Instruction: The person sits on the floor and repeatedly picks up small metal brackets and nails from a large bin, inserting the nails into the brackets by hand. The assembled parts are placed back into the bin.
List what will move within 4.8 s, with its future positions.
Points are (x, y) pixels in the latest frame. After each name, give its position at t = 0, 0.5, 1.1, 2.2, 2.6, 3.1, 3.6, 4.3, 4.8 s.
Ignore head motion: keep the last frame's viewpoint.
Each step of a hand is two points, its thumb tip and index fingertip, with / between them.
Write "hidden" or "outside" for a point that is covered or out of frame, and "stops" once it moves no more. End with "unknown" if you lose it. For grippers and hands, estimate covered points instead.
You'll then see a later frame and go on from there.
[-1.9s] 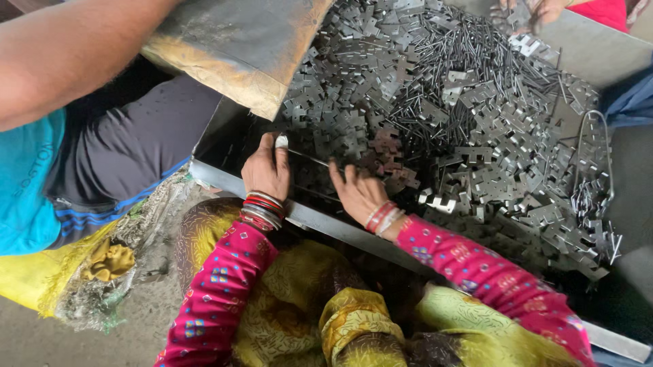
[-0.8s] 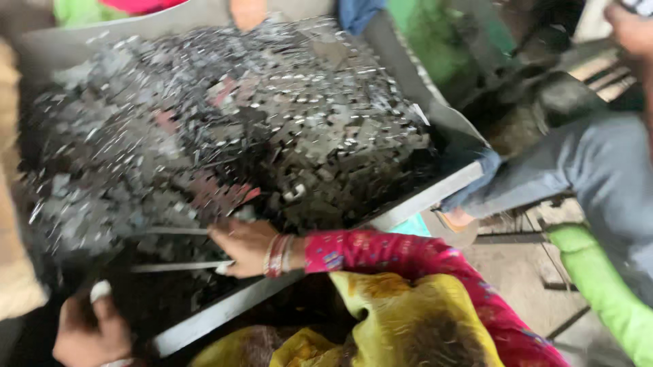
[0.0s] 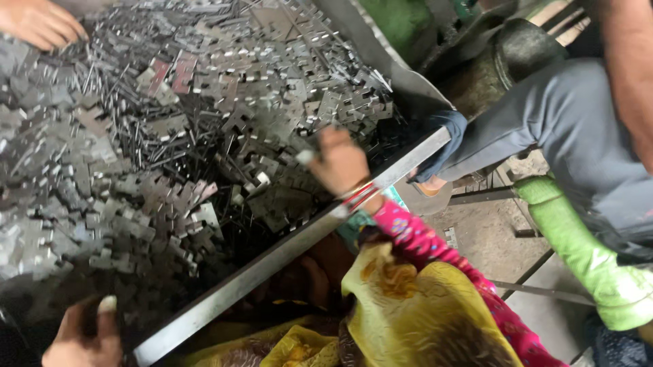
long bent wire loop: (324, 87) (287, 119) stops
notched metal bracket: hidden hidden (276, 159) (275, 160) (192, 208) hidden hidden hidden hidden
tabbed metal bracket: hidden hidden hidden (136, 220) (166, 212) hidden hidden hidden hidden
notched metal bracket: hidden hidden hidden hidden hidden hidden (250, 150) (259, 162) (264, 170)
tabbed metal bracket: hidden hidden hidden hidden hidden hidden hidden (159, 236) (131, 211)
left hand: (108, 306)/(95, 309) (131, 273)/(116, 268) (219, 231)/(214, 219) (119, 230)/(125, 220) (172, 236)/(170, 223) outside (173, 231)/(168, 218) (158, 226)/(147, 213) (113, 231)/(117, 216)
right hand: (303, 157)/(323, 127) (268, 180)/(277, 164) (283, 143)/(278, 133) (266, 131)/(262, 141) (206, 212)/(192, 199) (265, 212)/(260, 190) (266, 153)/(261, 139) (229, 231)/(219, 227) (246, 152)/(244, 151)

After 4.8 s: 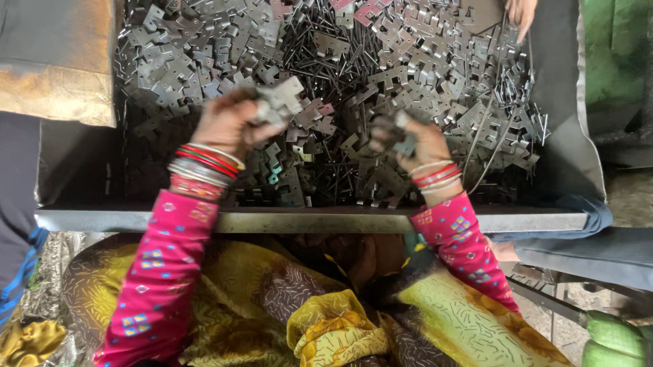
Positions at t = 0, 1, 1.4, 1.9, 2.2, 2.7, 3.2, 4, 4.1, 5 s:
notched metal bracket: hidden hidden (383, 127) (367, 125) (377, 127) (393, 130) (282, 88) hidden hidden hidden
tabbed metal bracket: hidden hidden hidden hidden (286, 118) (290, 102) (290, 76) hidden hidden hidden
notched metal bracket: hidden hidden hidden hidden hidden hidden hidden (406, 95) (441, 102) (400, 126)
left hand: (261, 107)/(265, 96) outside (287, 116)/(282, 106) (300, 139)/(280, 137) (293, 136)/(271, 124) (279, 110)/(284, 88) (277, 98)/(278, 75) (273, 109)/(274, 95) (319, 127)/(311, 114) (265, 84)/(273, 88)
right hand: (400, 112)/(393, 110) (365, 151)/(356, 135) (407, 118)/(405, 112) (350, 132)/(352, 121) (334, 170)/(329, 154) (399, 108)/(386, 104) (364, 155)/(370, 139) (423, 115)/(420, 97) (457, 112)/(449, 97) (408, 104)/(402, 102)

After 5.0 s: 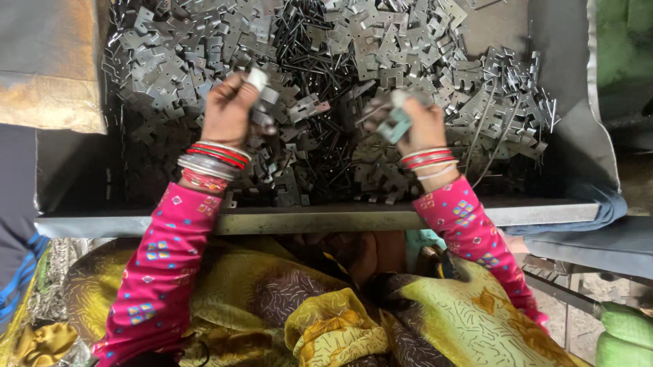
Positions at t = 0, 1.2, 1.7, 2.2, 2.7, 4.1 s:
notched metal bracket: hidden (399, 99) (445, 94) (398, 112) (360, 126) hidden
left hand: (255, 85)/(263, 88) (21, 32)/(7, 10) (271, 119)/(260, 105) (272, 112)/(261, 96) (321, 121)/(320, 100) (66, 50)/(35, 8)
right hand: (401, 100)/(395, 98) (427, 94)/(426, 86) (450, 84)/(431, 81) (341, 144)/(341, 132) (364, 111)/(352, 111) (330, 151)/(340, 142)

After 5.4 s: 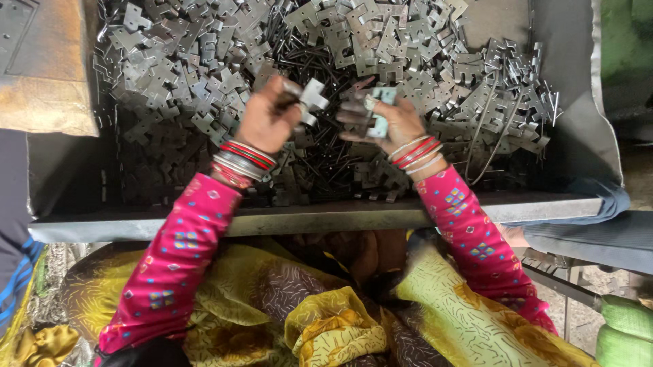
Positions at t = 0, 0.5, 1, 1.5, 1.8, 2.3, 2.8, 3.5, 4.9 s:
notched metal bracket: (381, 112) (312, 109) hidden hidden hidden hidden hidden hidden hidden
notched metal bracket: hidden hidden (388, 90) (391, 72) (449, 84) (431, 94) (414, 102) (328, 110) hidden
tabbed metal bracket: hidden hidden hidden hidden hidden hidden (271, 92) (322, 101) hidden
left hand: (302, 110)/(300, 100) (299, 115)/(302, 99) (126, 48)/(121, 30) (186, 56)/(186, 53) (301, 111)/(299, 99) (302, 87)/(297, 86) (269, 76)/(265, 59) (322, 98)/(326, 91) (298, 99)/(295, 92)
right hand: (370, 98)/(359, 95) (362, 150)/(350, 133) (393, 97)/(396, 90) (408, 88)/(414, 71) (441, 80)/(427, 63) (329, 149)/(334, 137) (407, 82)/(403, 81) (349, 142)/(349, 115) (327, 144)/(330, 130)

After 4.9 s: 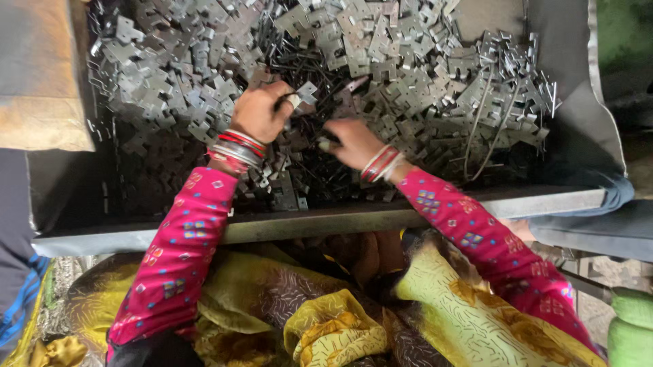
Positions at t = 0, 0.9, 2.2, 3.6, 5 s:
left hand: (291, 103)/(289, 96) (65, 40)/(49, 34) (271, 73)/(266, 57) (128, 59)/(110, 44) (284, 86)/(288, 72)
right hand: (323, 146)/(326, 132) (363, 144)/(347, 127) (327, 104)/(324, 92) (355, 124)/(350, 112) (376, 70)/(367, 74)

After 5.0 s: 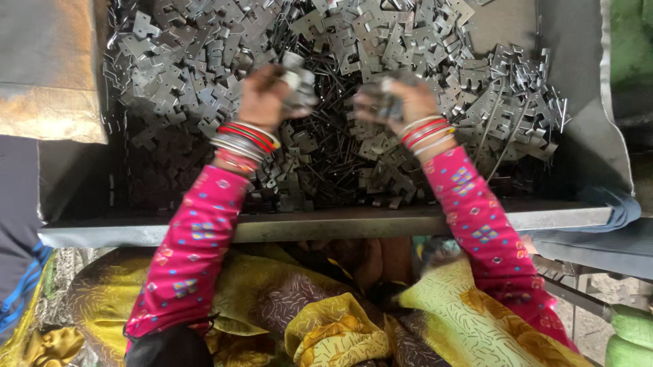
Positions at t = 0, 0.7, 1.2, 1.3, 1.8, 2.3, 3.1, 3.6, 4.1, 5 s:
notched metal bracket: hidden hidden (384, 92) (424, 75) (408, 87) (394, 97) hidden hidden hidden hidden
tabbed metal bracket: hidden hidden hidden hidden (277, 77) (301, 69) hidden hidden hidden hidden
notched metal bracket: hidden hidden hidden hidden hidden hidden hidden (388, 107) (400, 95) (423, 74)
tabbed metal bracket: hidden hidden hidden hidden hidden hidden hidden hidden (267, 60) (282, 44)
left hand: (297, 86)/(301, 72) (8, 10)/(8, 13) (261, 95)/(258, 81) (275, 95)/(272, 84) (283, 79)/(272, 71) (292, 70)/(298, 62) unknown
right hand: (388, 74)/(379, 77) (362, 135)/(351, 120) (405, 71)/(402, 64) (441, 51)/(431, 54) (338, 126)/(332, 110) (389, 70)/(380, 72) (369, 143)/(358, 123) (400, 87)/(392, 80) (336, 119)/(344, 109) (423, 53)/(414, 56)

